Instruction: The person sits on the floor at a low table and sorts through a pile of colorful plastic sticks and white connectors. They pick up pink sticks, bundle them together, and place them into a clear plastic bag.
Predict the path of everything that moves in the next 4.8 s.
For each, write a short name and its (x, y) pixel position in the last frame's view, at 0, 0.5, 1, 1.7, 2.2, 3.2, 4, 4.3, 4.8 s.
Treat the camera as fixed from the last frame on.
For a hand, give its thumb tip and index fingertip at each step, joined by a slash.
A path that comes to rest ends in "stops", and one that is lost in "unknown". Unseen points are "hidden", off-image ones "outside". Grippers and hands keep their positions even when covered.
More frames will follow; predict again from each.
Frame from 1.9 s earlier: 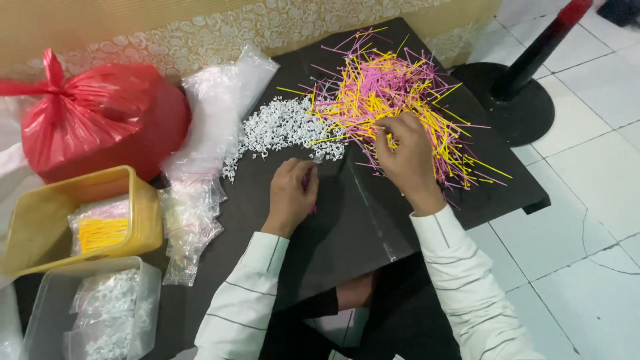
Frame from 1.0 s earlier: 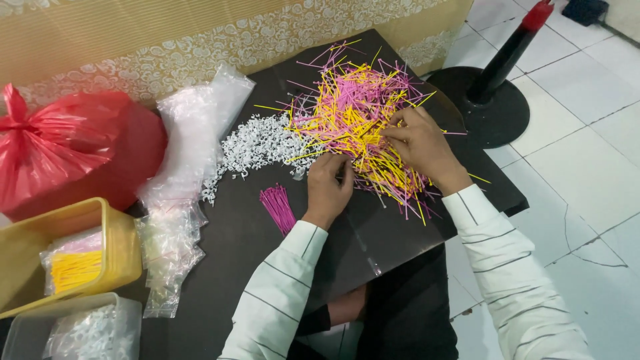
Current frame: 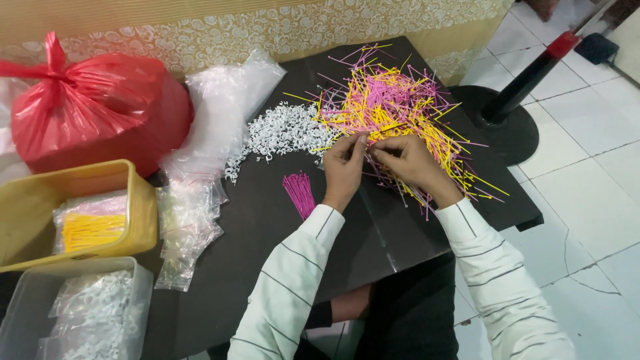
small bunch of pink sticks: (364, 148) (373, 146) (374, 151) (370, 154) (378, 153) (331, 193) hidden hidden hidden
left hand: (366, 138)/(368, 131) (372, 143)/(373, 138) (373, 145)/(381, 146) (365, 144)/(373, 144) (376, 152)/(382, 152) (309, 204)/(306, 193) (286, 220)/(282, 208) (239, 176)/(232, 162) (216, 147)/(218, 150)
right hand: (373, 151)/(367, 148) (388, 131)/(386, 128) (392, 133)/(393, 124) (405, 138)/(401, 135) (386, 140)/(386, 139) (328, 184)/(328, 184) (311, 202)/(311, 193) (302, 185)/(306, 181) (280, 172)/(280, 169)

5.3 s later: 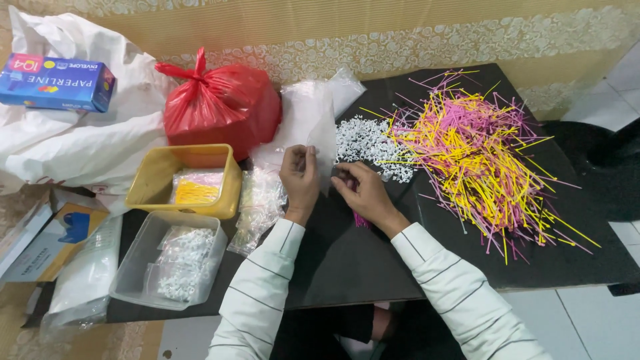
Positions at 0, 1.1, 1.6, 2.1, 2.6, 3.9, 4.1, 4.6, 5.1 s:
bundle of pink sticks: (358, 208) (358, 208) (358, 208) (358, 208) (358, 208) (358, 197) (359, 194) (361, 198) (370, 205)
clear plastic bag: (318, 140) (353, 134) (350, 133) (344, 141) (342, 146) (337, 149) (341, 146) (331, 153) (331, 151)
left hand: (312, 147)/(311, 150) (267, 121)/(256, 105) (351, 168)/(354, 162) (346, 165)/(349, 156) (341, 174)/(347, 164) (341, 178)/(345, 172) (338, 182)/(341, 181) (337, 171)/(340, 166) (330, 169)/(332, 162)
right hand: (333, 179)/(334, 168) (369, 149)/(360, 153) (358, 156)/(348, 165) (344, 174)/(338, 164) (359, 173)/(352, 179) (354, 209)/(370, 210) (362, 210)/(370, 215) (374, 210)/(376, 214) (388, 210)/(389, 211)

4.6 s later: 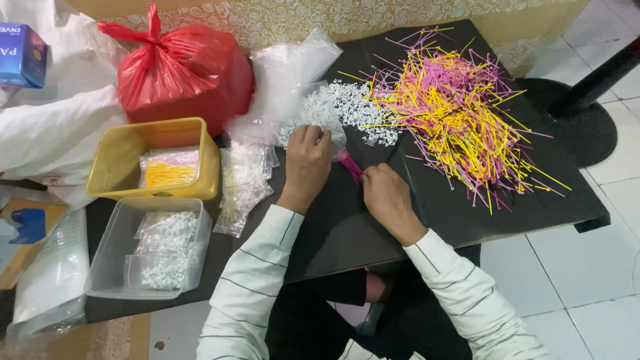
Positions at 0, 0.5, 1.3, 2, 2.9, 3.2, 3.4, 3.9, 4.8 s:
bundle of pink sticks: (350, 166) (360, 172) (359, 175) (346, 171) (343, 166) (344, 169) (344, 171) (349, 169) (343, 164)
clear plastic bag: (318, 120) (318, 117) (325, 139) (317, 138) stops
left hand: (326, 138)/(328, 133) (319, 137)/(321, 129) (340, 148)/(344, 145) (323, 137)/(325, 129) (328, 142)/(331, 133) (330, 145)/(334, 138) (327, 143)/(331, 136) (319, 143)/(322, 134) (321, 148)/(324, 141)
right hand: (366, 176)/(368, 181) (381, 175)/(381, 176) (377, 178)/(377, 179) (352, 165)/(366, 142) (347, 172)/(350, 175) (349, 175)/(347, 167) (344, 186)/(345, 175) (357, 176)/(374, 166) (367, 176)/(368, 178)

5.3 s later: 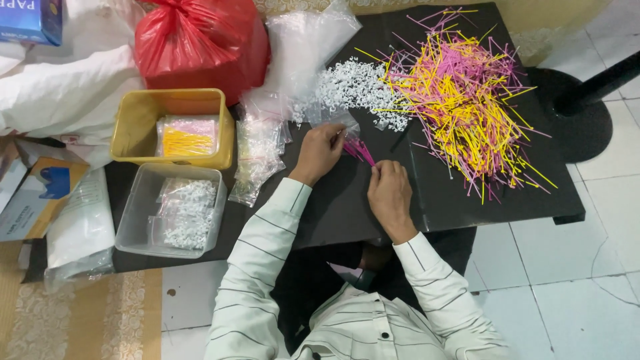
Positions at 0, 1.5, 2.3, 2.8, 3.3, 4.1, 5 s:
bundle of pink sticks: (358, 151) (355, 152) (342, 148) (341, 149) (342, 149) (343, 151) (352, 143)
clear plastic bag: (333, 122) (339, 122) (334, 117) (334, 118) (334, 120) (334, 122) (356, 136)
left hand: (342, 132)/(345, 125) (349, 131)/(353, 122) (338, 124)/(340, 117) (338, 126)/(341, 118) (339, 127)/(341, 118) (339, 129)/(342, 120) (358, 131)/(361, 122)
right hand: (376, 168)/(376, 169) (366, 165)/(367, 167) (364, 152)/(367, 152) (369, 160)/(372, 159) (358, 149)/(355, 145) (359, 152)/(360, 150) (371, 120)/(373, 122)

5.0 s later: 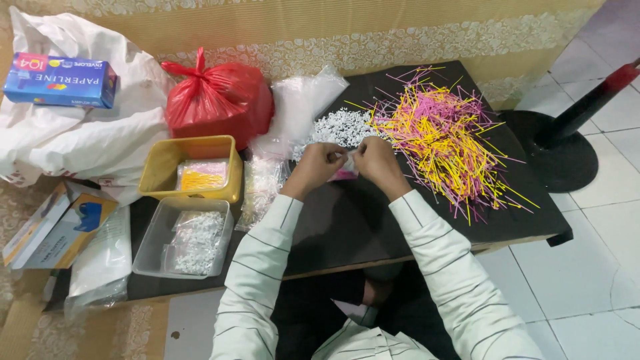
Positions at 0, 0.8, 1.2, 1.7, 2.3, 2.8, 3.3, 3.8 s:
bundle of pink sticks: (342, 173) (339, 213) (335, 204) (339, 201) (346, 192) (341, 186) (322, 212) (317, 227)
clear plastic bag: (345, 167) (354, 222) (349, 223) (347, 221) (351, 214) (347, 210) (339, 237) (322, 229)
left hand: (345, 161)/(347, 154) (341, 184)/(331, 178) (344, 218)/(321, 197) (342, 220)/(337, 206) (363, 211)/(337, 178) (357, 199)/(334, 164) (345, 275)/(342, 236) (323, 253)/(303, 232)
right hand: (357, 154)/(360, 156) (384, 217)/(383, 216) (382, 236)/(373, 221) (370, 247)/(367, 241) (375, 249)/(368, 241) (374, 261)/(360, 249) (369, 260)/(354, 241) (330, 222)/(340, 187)

